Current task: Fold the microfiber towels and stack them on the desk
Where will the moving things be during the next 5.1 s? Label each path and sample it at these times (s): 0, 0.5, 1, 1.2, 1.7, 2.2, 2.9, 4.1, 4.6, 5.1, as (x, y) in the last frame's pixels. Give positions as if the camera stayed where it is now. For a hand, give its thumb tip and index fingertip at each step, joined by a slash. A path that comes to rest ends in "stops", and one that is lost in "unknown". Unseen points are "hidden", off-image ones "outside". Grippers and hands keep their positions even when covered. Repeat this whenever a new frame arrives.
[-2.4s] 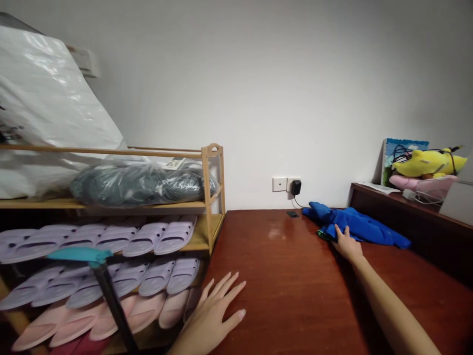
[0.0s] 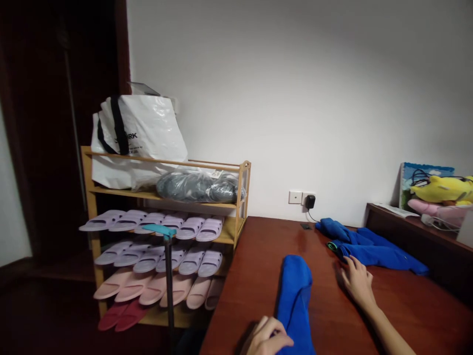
blue microfiber towel with white tag: hidden (290, 310) (279, 302) (281, 307) (314, 328) (311, 326) (331, 326) (327, 330) (332, 331) (331, 335)
right hand: (342, 266)/(343, 258) (289, 297)/(304, 309) outside/(265, 328) outside/(287, 332) (386, 331)/(387, 331) (308, 341)/(302, 305) unknown

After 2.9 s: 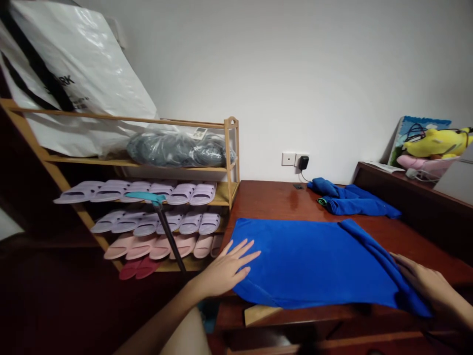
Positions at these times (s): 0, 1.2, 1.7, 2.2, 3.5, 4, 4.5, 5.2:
blue microfiber towel with white tag: (318, 262) (313, 264) (318, 265) (316, 267) (309, 249) (306, 237) (306, 264) (303, 255)
left hand: (248, 270)/(261, 256) (256, 266)/(261, 246) (257, 267)/(262, 246) (249, 273)/(256, 251) unknown

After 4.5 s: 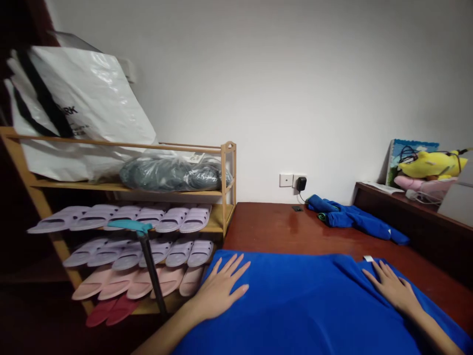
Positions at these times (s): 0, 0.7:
blue microfiber towel with white tag: (310, 306) (307, 292)
left hand: (248, 284)/(251, 262) (248, 259)/(245, 240)
right hand: (366, 273)/(370, 263) (361, 251)/(368, 244)

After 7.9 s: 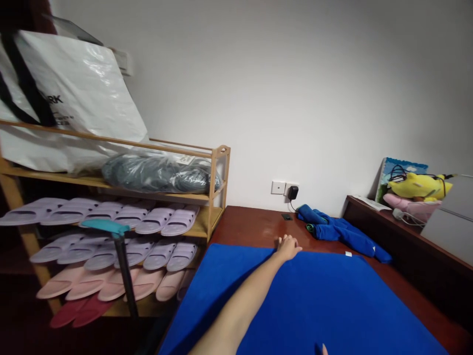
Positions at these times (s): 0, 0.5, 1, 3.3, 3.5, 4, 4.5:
blue microfiber towel with white tag: (303, 304) (302, 302) (299, 294) (267, 251) (246, 321) (253, 342) (259, 312)
left hand: (299, 247)/(297, 242) (302, 243)/(300, 240) (281, 201)/(279, 202) (185, 181)/(183, 184) (107, 204)/(110, 211) (185, 242)/(172, 249) unknown

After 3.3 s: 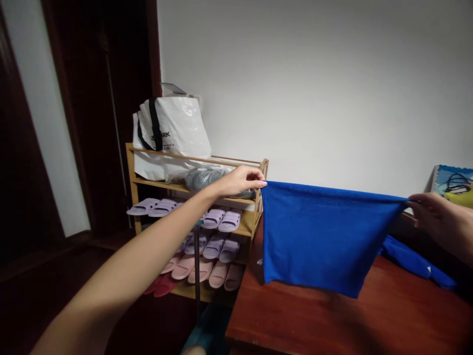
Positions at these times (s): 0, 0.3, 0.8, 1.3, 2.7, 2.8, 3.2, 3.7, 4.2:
blue microfiber towel with white tag: (325, 237) (332, 260) (313, 308) (301, 306) (298, 302) (299, 299) (295, 288) (296, 286) (294, 259)
left hand: (267, 186)/(262, 189) (254, 197)/(248, 201) (258, 230)/(250, 233) unknown

